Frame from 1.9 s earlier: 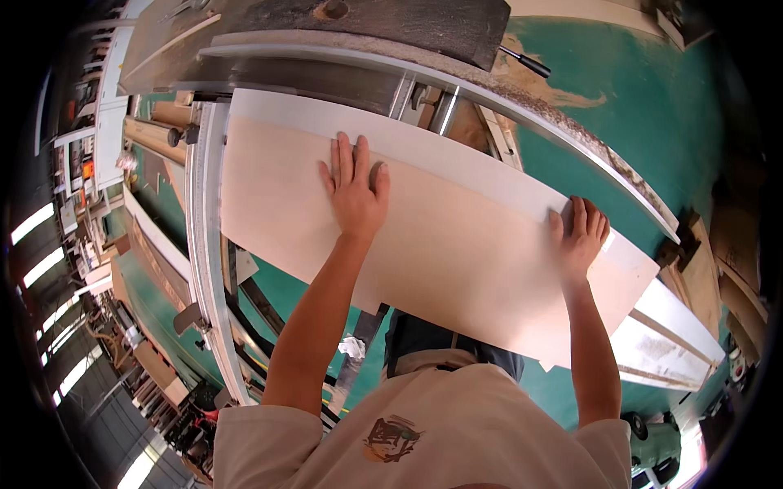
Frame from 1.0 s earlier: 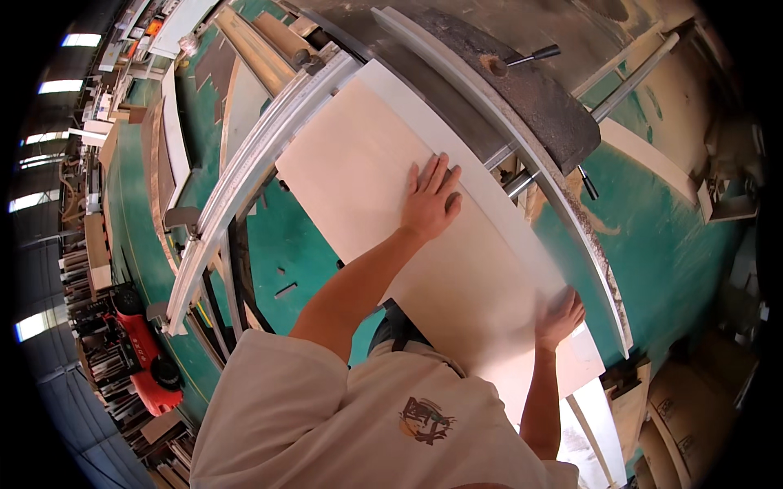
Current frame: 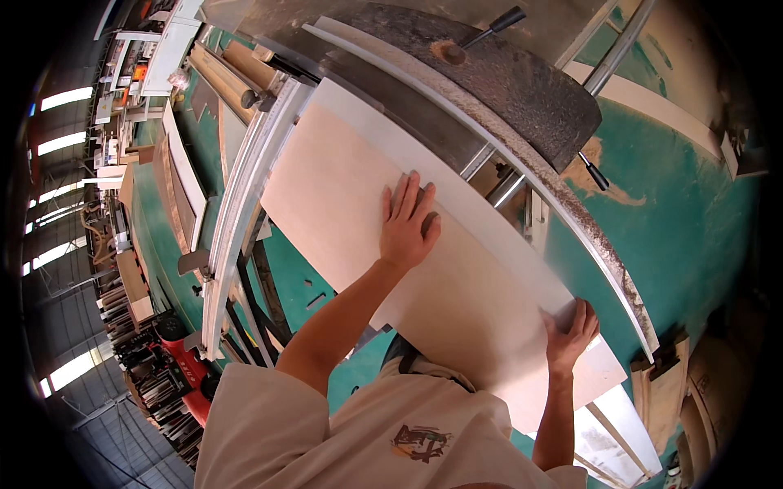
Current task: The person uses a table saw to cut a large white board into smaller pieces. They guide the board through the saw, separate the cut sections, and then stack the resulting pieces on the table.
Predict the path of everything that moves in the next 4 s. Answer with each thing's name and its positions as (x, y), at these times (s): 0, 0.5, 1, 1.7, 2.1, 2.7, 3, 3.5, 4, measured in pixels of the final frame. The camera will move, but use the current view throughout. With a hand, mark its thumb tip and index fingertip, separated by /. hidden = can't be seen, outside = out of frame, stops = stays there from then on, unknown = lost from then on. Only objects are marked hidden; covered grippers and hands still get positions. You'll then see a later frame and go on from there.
large pale wooden board: (422, 263) (433, 267) (429, 266) (427, 272) (421, 273) (439, 258) (437, 253) stops
narrow white strip with label: (471, 210) (493, 214) (483, 217) (429, 237) (418, 268) (418, 268) (418, 268) (418, 268) (430, 248)
left hand: (435, 220)/(430, 186) (429, 218)/(427, 185) (432, 218)/(429, 187) (442, 214)/(438, 184) (393, 224)/(378, 201) (350, 243)/(327, 252) (354, 234)/(325, 244) (355, 232)/(327, 240) (336, 233)/(337, 237)
right hand: (542, 313)/(582, 296) (542, 312)/(581, 296) (544, 311)/(583, 293) (550, 307)/(589, 290) (580, 385)/(601, 385) (570, 391)/(578, 393) (577, 389)/(586, 385) (582, 391)/(598, 390) (561, 303)/(597, 278)

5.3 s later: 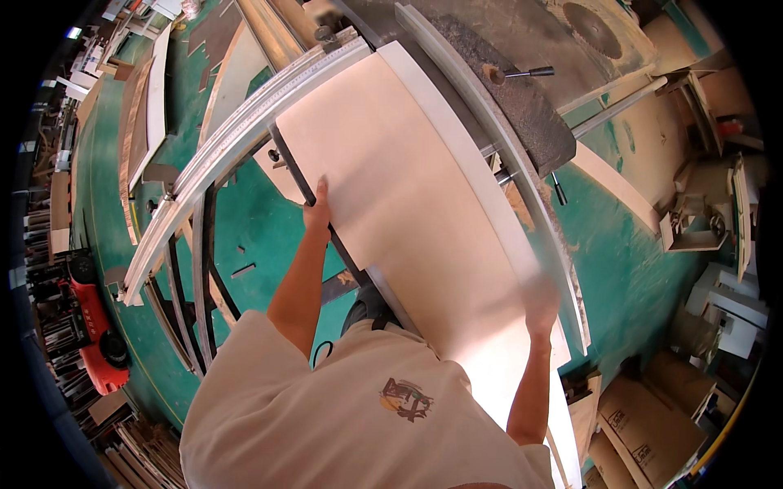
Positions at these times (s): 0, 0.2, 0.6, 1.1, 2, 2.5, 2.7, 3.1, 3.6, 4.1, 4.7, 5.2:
large pale wooden board: (416, 226) (416, 222) (414, 220) (415, 209) (421, 214) (421, 218) (419, 219) (434, 239) (466, 298) stops
narrow white strip with label: (483, 186) (484, 178) (484, 167) (481, 158) (485, 163) (486, 167) (485, 169) (489, 201) (450, 229) (542, 280) stops
left hand: (323, 179)/(317, 200) (323, 181)/(316, 203) (321, 184)/(308, 207) (445, 116)/(409, 92) (444, 110)/(408, 89) (441, 108)/(406, 88) (440, 107)/(405, 86) (437, 96)/(397, 77) (426, 84)/(386, 74) (434, 202)/(439, 174) stops
right hand: (521, 292)/(544, 274) (523, 294)/(545, 276) (525, 295)/(545, 277) (524, 299)/(544, 280) (521, 299)/(542, 282) (521, 298)/(543, 281) (520, 299)/(540, 282) (522, 295)/(547, 277) (506, 378)/(517, 373) (533, 338)/(559, 328) stops

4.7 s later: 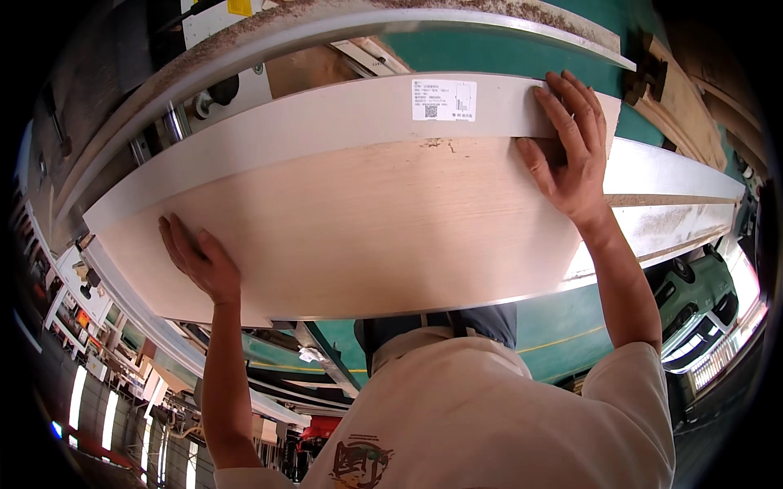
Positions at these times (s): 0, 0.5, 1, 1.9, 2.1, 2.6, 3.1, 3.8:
large pale wooden board: (367, 214) (369, 213) (370, 214) (362, 216) (363, 216) (272, 229) (237, 242) (237, 242)
narrow white strip with label: (330, 120) (332, 118) (333, 116) (330, 118) (329, 119) (256, 146) (252, 158) (183, 207)
left hand: (203, 230)/(173, 215) (202, 230)/(172, 214) (200, 230)/(172, 216) (203, 232)/(172, 217) (204, 230)/(173, 216) (218, 229)/(182, 218) (229, 175)/(192, 140) (169, 194)/(143, 184)

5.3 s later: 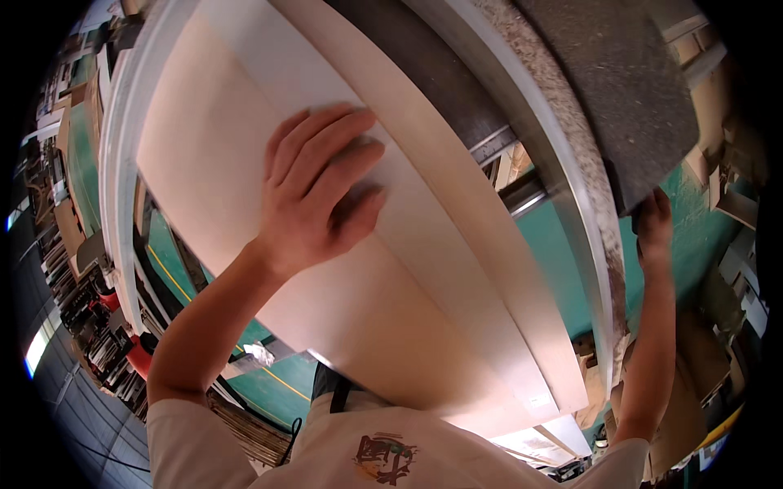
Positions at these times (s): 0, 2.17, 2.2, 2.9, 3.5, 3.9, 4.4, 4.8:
narrow white strip with label: (410, 226) (376, 301) stops
saw rip fence with dark iron block: (593, 86) (581, 79) (578, 77) (583, 74) (599, 88) (592, 87) (598, 94) (587, 91)
left hand: (373, 186)/(373, 147) outside outside outside outside outside outside outside
right hand: (640, 184)/(628, 178) (681, 168)/(667, 180) (691, 161)/(677, 167) (693, 75)/(704, 110) (711, 87)/(718, 119) (711, 77)/(723, 114) (710, 73)/(720, 112) (704, 72)/(716, 110)

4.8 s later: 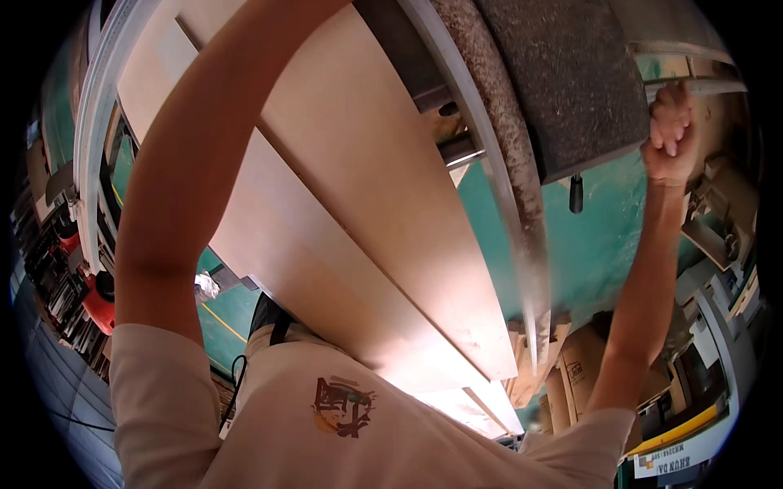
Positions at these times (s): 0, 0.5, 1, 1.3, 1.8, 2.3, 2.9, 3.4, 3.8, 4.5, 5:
large pale wooden board: (330, 202) (330, 202) (330, 202) (330, 202) (330, 202) (316, 200) (329, 223) (315, 237) (292, 252) (270, 237) (270, 237)
narrow white strip with label: (318, 232) (318, 232) (318, 232) (318, 232) (318, 232) (327, 208) (371, 217) (379, 201) (341, 237) (382, 216) (445, 195)
saw rip fence with dark iron block: (557, 73) (565, 78) (563, 80) (562, 76) (541, 25) stops
left hand: outside outside outside outside (292, 80)/(282, 34) (253, 166)/(214, 136) (276, 181)/(253, 136) (274, 192)/(252, 148) (253, 226)/(230, 191) (268, 198)/(242, 157) (375, 157)/(383, 102)
right hand: (689, 93)/(691, 129) (696, 98)/(697, 132) (682, 99)/(684, 132) (685, 94)/(687, 133) (677, 196)/(658, 225) (388, 333)/(420, 313) (427, 300)/(471, 286) (448, 295)/(495, 288) (408, 314)/(441, 309) (432, 306)/(466, 309) (456, 295)/(482, 295)

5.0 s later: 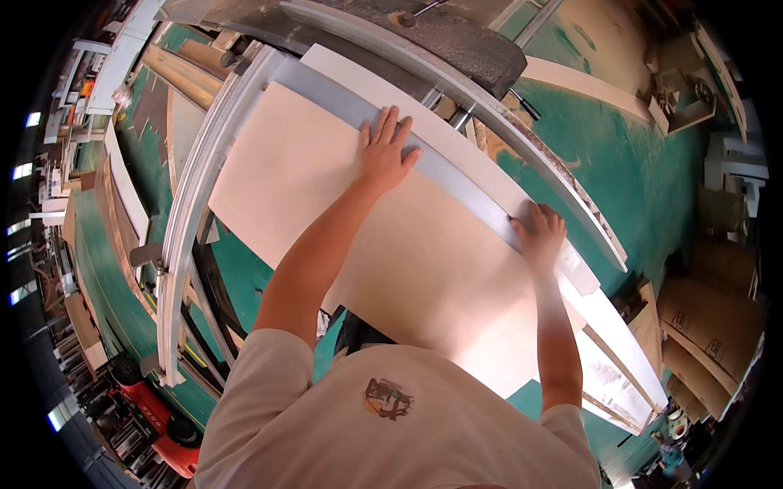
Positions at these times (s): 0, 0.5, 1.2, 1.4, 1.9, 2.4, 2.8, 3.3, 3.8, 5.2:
narrow white strip with label: (465, 153) (462, 158) (429, 128) (434, 131) (448, 140) (448, 145) (439, 140) (438, 119) (442, 127) (436, 116)
saw rip fence with dark iron block: (453, 49) (453, 49) (426, 58) (431, 58) (440, 62) (437, 67) (442, 67) (441, 59) (426, 54) (426, 55)
left hand: (417, 150)/(408, 118) (413, 152)/(404, 120) (414, 153)/(405, 123) (415, 151)/(408, 121) (414, 150)/(407, 124) (408, 150)/(403, 129) (416, 158)/(404, 125) (429, 139)/(403, 101) (422, 141)/(397, 102) (417, 81)/(371, 57)
right hand: (517, 222)/(531, 207) (531, 64)/(534, 59) (486, 32)/(495, 43) (492, 34)/(499, 46) (536, 157)/(542, 171) (533, 157)/(540, 182) (534, 155)/(538, 176) (537, 153)/(543, 169) (500, 141)/(506, 134) (530, 134)/(532, 141)

